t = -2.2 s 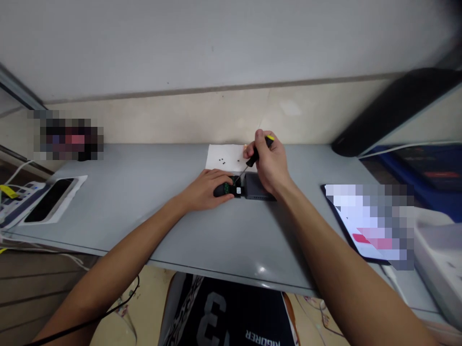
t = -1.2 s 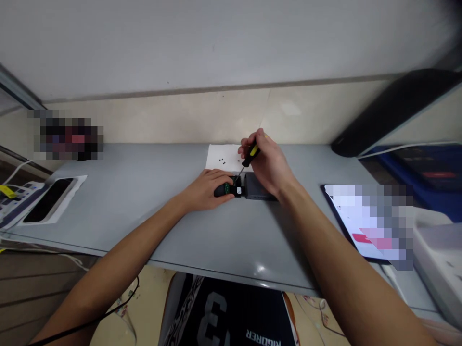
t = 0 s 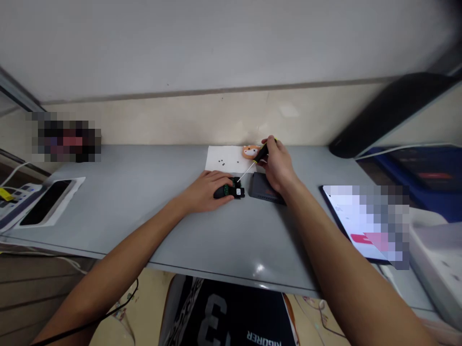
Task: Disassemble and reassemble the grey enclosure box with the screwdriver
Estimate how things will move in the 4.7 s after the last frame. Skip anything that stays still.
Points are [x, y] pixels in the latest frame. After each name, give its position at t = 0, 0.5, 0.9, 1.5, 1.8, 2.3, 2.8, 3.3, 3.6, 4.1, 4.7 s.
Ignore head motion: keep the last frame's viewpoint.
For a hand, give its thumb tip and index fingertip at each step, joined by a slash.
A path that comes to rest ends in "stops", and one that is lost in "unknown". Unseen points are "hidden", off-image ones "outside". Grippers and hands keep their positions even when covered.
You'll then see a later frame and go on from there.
black and yellow screwdriver: [258, 157] [260, 157] [268, 149] [267, 149] [258, 151] [256, 150] [254, 150] [252, 149] [252, 149] [254, 148] [248, 150]
left hand: [233, 197]/[234, 189] [233, 197]/[235, 189] [235, 198]/[238, 190] [225, 175]/[225, 173] [223, 176]/[224, 172] [224, 175]/[225, 175] [223, 174]/[224, 175] [222, 174]/[224, 174] [222, 174]/[223, 174] [222, 174]/[223, 174] [215, 173]/[221, 169]
right hand: [269, 134]/[262, 143] [267, 134]/[263, 144] [285, 130]/[282, 139] [286, 127]/[279, 138] [277, 126]/[267, 138] [273, 128]/[264, 140] [272, 128]/[264, 137] [272, 126]/[263, 133] [274, 126]/[263, 133] [276, 125]/[263, 132] [263, 129]/[255, 133]

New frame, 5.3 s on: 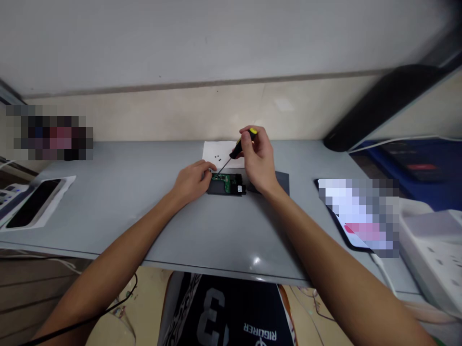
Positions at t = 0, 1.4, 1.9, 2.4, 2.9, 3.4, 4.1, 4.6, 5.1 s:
black and yellow screwdriver: [238, 150] [226, 154] [225, 152] [227, 149] [228, 152] [228, 154] [232, 155] [225, 154] [230, 151]
right hand: [245, 131]/[241, 135] [226, 122]/[232, 139] [231, 125]/[234, 133] [240, 120]/[231, 129] [239, 117]/[236, 129] [229, 122]/[231, 134] [242, 116]/[240, 136] [230, 125]/[228, 135] [242, 121]/[229, 130]

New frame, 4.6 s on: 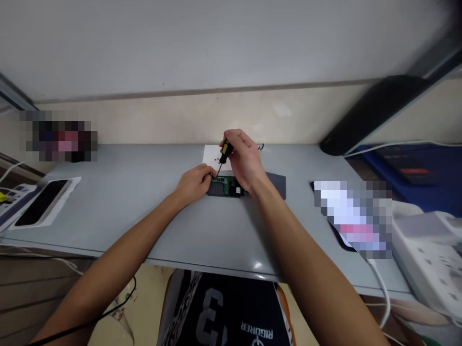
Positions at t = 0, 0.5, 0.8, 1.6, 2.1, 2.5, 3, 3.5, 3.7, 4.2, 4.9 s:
black and yellow screwdriver: [224, 157] [228, 154] [225, 156] [227, 156] [228, 158] [260, 134] [295, 185] [264, 187] [261, 185] [273, 148] [247, 151]
grey enclosure base with circuit board: [224, 186] [225, 186] [225, 186] [225, 186] [226, 186] [225, 186] [225, 185] [221, 188] [215, 185] hidden hidden
grey vented enclosure cover: [269, 185] [269, 185] [269, 185] [269, 185] [269, 185] [269, 185] [266, 184] [238, 188] [233, 185] [234, 185] [233, 182]
left hand: [207, 175]/[216, 178] [207, 175]/[216, 178] [207, 176]/[216, 177] [208, 175]/[217, 178] [208, 175]/[217, 177] [208, 175]/[217, 177] [212, 197]/[222, 174] [220, 202]/[225, 178] [221, 201]/[225, 173] [228, 201]/[228, 178] [220, 178]/[220, 181]
right hand: [228, 130]/[227, 139] [240, 126]/[228, 134] [228, 133]/[228, 139] [232, 129]/[228, 137] [226, 129]/[229, 143] [243, 131]/[234, 133] [275, 196]/[265, 176] [246, 200]/[237, 182] [239, 199]/[231, 181] [284, 117]/[269, 123] [262, 133]/[252, 148]

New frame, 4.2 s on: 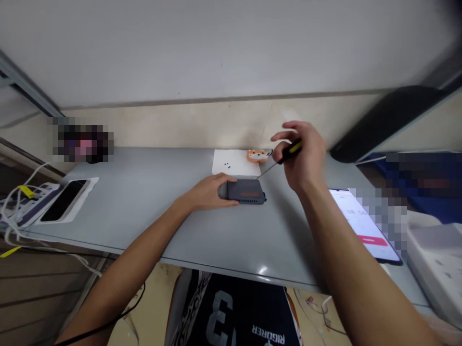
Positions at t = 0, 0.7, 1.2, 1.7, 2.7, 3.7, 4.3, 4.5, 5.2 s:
black and yellow screwdriver: [285, 156] [258, 157] [258, 159] [259, 157] [264, 156] [257, 163] [256, 164] [260, 161] [259, 157]
grey vented enclosure cover: [245, 190] [244, 187] [241, 178] stops
left hand: [238, 205]/[239, 183] [231, 183]/[230, 185] [231, 183]/[230, 169] [230, 184]/[229, 174] [230, 183]/[228, 174] [230, 183]/[229, 174] [229, 182]/[230, 178] [228, 183]/[231, 179] [228, 183]/[228, 182]
right hand: [297, 127]/[281, 132] [274, 141]/[262, 155] [270, 143]/[261, 156] [274, 141]/[264, 154] [291, 132]/[272, 150] [274, 140]/[263, 156] [274, 141]/[262, 157] [279, 140]/[266, 154] [273, 144]/[263, 155]

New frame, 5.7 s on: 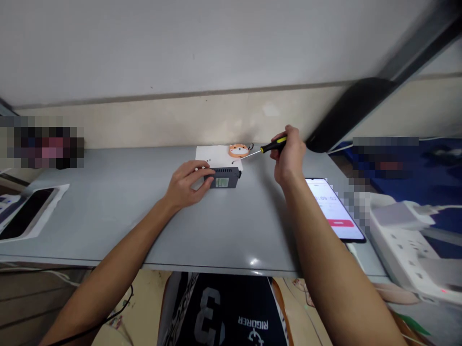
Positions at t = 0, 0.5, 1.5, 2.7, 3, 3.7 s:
black and yellow screwdriver: [268, 147] [265, 154] [265, 153] [253, 150] stops
grey vented enclosure cover: [223, 172] [223, 172] [224, 175] [224, 171] [221, 171] [226, 193]
left hand: [210, 179]/[214, 174] [204, 174]/[209, 172] [231, 177]/[234, 172] [221, 178]/[227, 172] [215, 176]/[209, 167] [218, 176]/[218, 177]
right hand: [289, 123]/[277, 140] [280, 131]/[274, 146] [282, 128]/[273, 146] [274, 132]/[263, 145] [273, 131]/[260, 145] [277, 130]/[263, 144]

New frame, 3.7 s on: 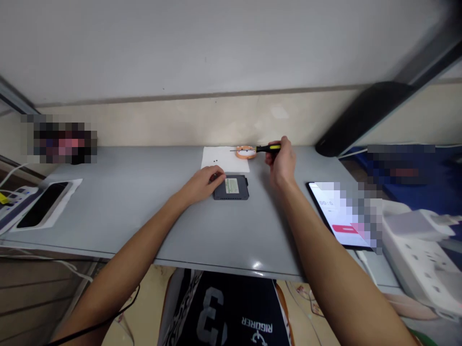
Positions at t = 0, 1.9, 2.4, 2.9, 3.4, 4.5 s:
black and yellow screwdriver: [261, 149] [261, 151] [258, 153] [256, 152] [257, 151] [240, 157]
grey vented enclosure cover: [232, 194] [235, 174] [234, 175] [234, 175] [234, 175] [227, 177]
left hand: [225, 177]/[224, 178] [224, 162]/[223, 177] [220, 162]/[223, 177] [221, 170]/[224, 165] [220, 175]/[221, 168] [206, 163]/[204, 170]
right hand: [286, 132]/[271, 146] [287, 126]/[273, 144] [281, 128]/[267, 146] [280, 128]/[265, 146] [282, 127]/[267, 145] [254, 141]/[243, 152]

